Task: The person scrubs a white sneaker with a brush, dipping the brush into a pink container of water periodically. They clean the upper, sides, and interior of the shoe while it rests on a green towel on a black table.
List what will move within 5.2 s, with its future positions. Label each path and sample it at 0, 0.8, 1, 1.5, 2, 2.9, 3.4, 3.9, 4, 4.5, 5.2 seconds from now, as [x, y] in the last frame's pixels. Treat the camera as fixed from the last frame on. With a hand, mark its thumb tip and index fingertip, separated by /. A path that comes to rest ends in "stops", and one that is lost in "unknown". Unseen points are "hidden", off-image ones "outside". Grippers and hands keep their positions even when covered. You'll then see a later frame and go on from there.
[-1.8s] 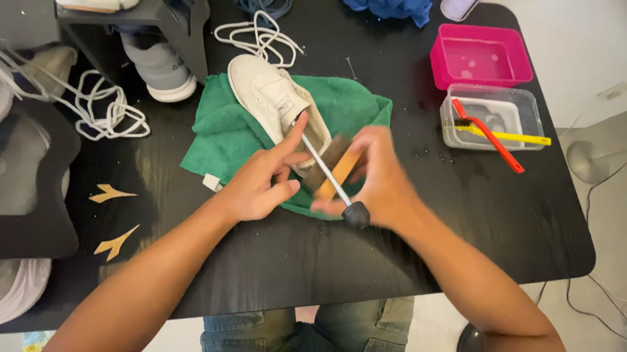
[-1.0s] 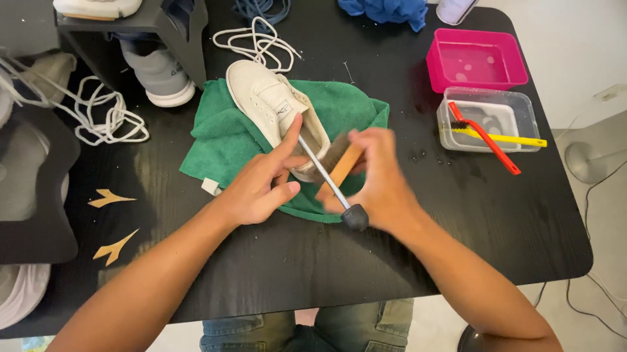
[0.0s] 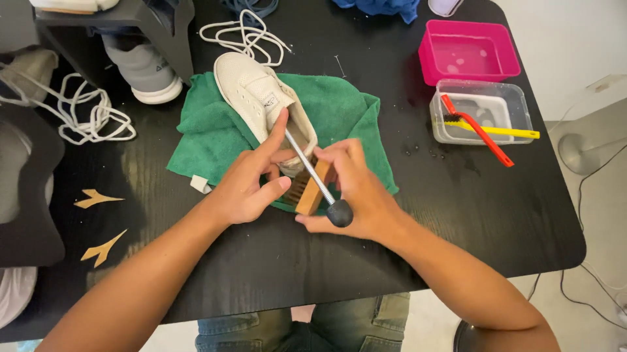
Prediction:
wooden scrub brush: [310, 186] [319, 176] [335, 151] [315, 182] [317, 165] [318, 177] [320, 150] [321, 186] [326, 182] [345, 147] [328, 175]
white sneaker with shoe tree: [265, 106] [264, 107] [264, 108] [271, 116] [299, 124] [298, 125] [297, 126] [298, 127] [299, 127] [296, 132] [287, 136]
green towel: [279, 140] [279, 140] [279, 140] [276, 139] [280, 140] [274, 143] [274, 143] [274, 143] [274, 143] [276, 148] [278, 158]
white shoelace: [245, 39] [245, 39] [245, 39] [245, 39] [300, 50] [295, 50] stops
left hand: [285, 182]/[284, 111] [284, 182]/[286, 114] [284, 183]/[284, 115] [255, 173]/[273, 114] [246, 164]/[271, 113] [272, 173]/[290, 123] [279, 178]/[297, 126] [279, 179]/[296, 128] [280, 168]/[293, 127] [241, 191]/[224, 159] [269, 182]/[294, 147]
right hand: [302, 226]/[314, 154] [308, 217]/[322, 143] [315, 189]/[340, 120] [315, 228]/[320, 145] [304, 201]/[332, 135] [321, 222]/[318, 142] [315, 191]/[328, 117] [331, 228]/[311, 150] [340, 223]/[316, 143] [359, 175]/[337, 119] [339, 218]/[324, 133]

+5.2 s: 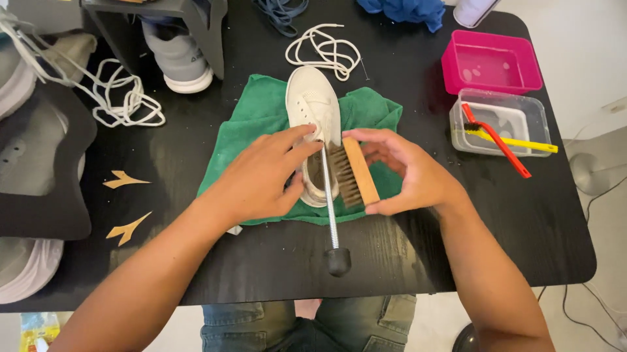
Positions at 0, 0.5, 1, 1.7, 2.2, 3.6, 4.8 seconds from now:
wooden scrub brush: [354, 173] [352, 174] [387, 184] [358, 143] [353, 130] [337, 112] [304, 108]
left hand: [295, 175]/[322, 143] [314, 199]/[324, 145] [335, 194]/[330, 178] [321, 131]/[331, 95] [303, 117]/[316, 83] [301, 118]/[316, 87] [299, 136]/[288, 125]
right hand: [361, 215]/[353, 132] [357, 219]/[353, 138] [371, 220]/[402, 154] [364, 182]/[357, 105] [357, 170]/[356, 95] [342, 155]/[335, 79] [308, 141]/[304, 79]

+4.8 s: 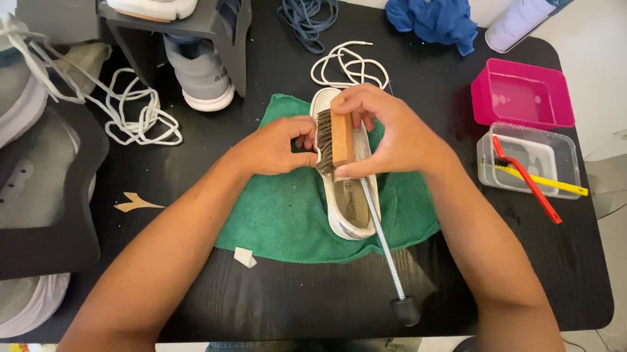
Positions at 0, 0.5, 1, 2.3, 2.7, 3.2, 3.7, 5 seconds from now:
wooden scrub brush: [336, 141] [332, 146] [336, 141] [321, 159] [324, 167] [327, 177] [427, 79] [342, 129]
left hand: [323, 163]/[311, 150] [324, 166]/[311, 152] [321, 140]/[311, 154] [299, 168]/[304, 178] [298, 171]/[312, 178] [298, 171]/[307, 180] [329, 173]/[330, 122] [307, 73]/[344, 87]
right hand: [338, 177]/[337, 110] [334, 183]/[331, 116] [337, 183]/[332, 116] [330, 196]/[306, 146] [336, 208]/[309, 154] [335, 213]/[303, 162] [407, 134]/[443, 31] [351, 134]/[336, 114]

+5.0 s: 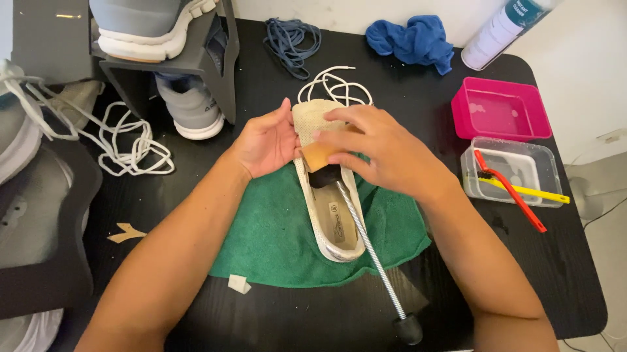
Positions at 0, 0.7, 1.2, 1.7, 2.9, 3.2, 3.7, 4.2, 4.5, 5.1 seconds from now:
wooden scrub brush: [323, 154] [320, 119] [316, 121] [331, 127] [333, 134] [496, 126] [515, 162] [534, 150] [543, 148] [570, 123]
left hand: [289, 101]/[325, 111] [266, 85]/[321, 120] [259, 81]/[321, 120] [253, 82]/[326, 124] [254, 84]/[329, 127] [257, 84]/[335, 118] [258, 90]/[333, 124] [256, 90]/[329, 118] stops
right hand: [332, 157]/[317, 140] [328, 136]/[325, 121] [324, 141]/[321, 123] [338, 145]/[338, 128] [342, 154]/[340, 139] [505, 152]/[499, 105] [524, 174]/[518, 150] [543, 164]/[539, 145] [554, 164]/[551, 139] [576, 144]/[586, 112]

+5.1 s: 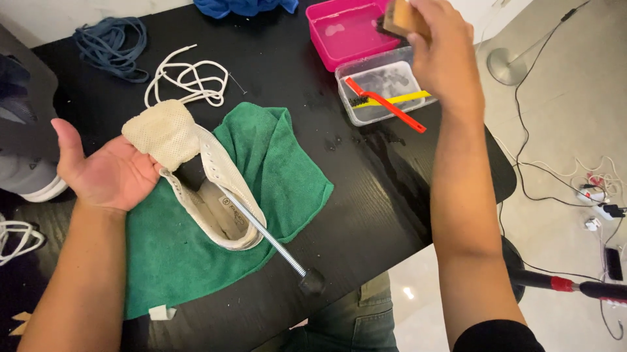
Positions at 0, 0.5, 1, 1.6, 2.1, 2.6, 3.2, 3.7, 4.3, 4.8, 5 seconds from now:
wooden scrub brush: [402, 20] [345, 21] [345, 30] outside outside [357, 1] [139, 101] [152, 123] [164, 109] [163, 146] [158, 108]
white sneaker with shoe tree: [208, 178] [203, 180] [203, 182] [202, 181] [202, 182] [204, 181] [203, 186] [199, 186] stops
left hand: [53, 126]/[168, 120] [54, 127]/[167, 121] [54, 125]/[169, 119] [56, 126]/[167, 121] [55, 127]/[168, 120] [59, 125]/[167, 120] [60, 125]/[170, 120] [39, 123]/[165, 125] [28, 124]/[167, 128] [25, 126]/[161, 131] [19, 124]/[161, 131]
right hand: [416, 38]/[408, 2] [365, 26]/[349, 19] [354, 29]/[344, 21] [371, 9]/outside [363, 15]/outside [367, 13]/outside [157, 122]/[108, 75] [166, 139]/[146, 118] [183, 128]/[154, 101] [177, 161]/[147, 145] [177, 130]/[144, 101]

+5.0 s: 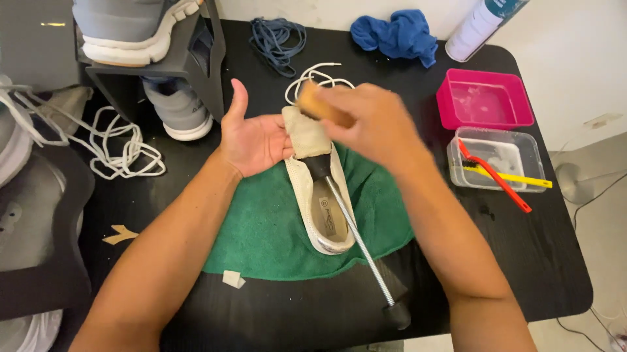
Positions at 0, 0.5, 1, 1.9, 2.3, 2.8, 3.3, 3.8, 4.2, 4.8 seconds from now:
wooden scrub brush: [323, 106] [313, 137] [333, 109] [322, 144] [326, 122] [310, 141] [320, 105] [306, 143] stops
right hand: [326, 128]/[318, 96] [318, 153]/[304, 132] [339, 126]/[329, 102] [334, 161]/[323, 142] [329, 140]/[320, 114] [316, 160]/[302, 133] [326, 124]/[316, 98] [309, 158]/[293, 136] [318, 151]/[307, 140] [321, 162]/[315, 151]

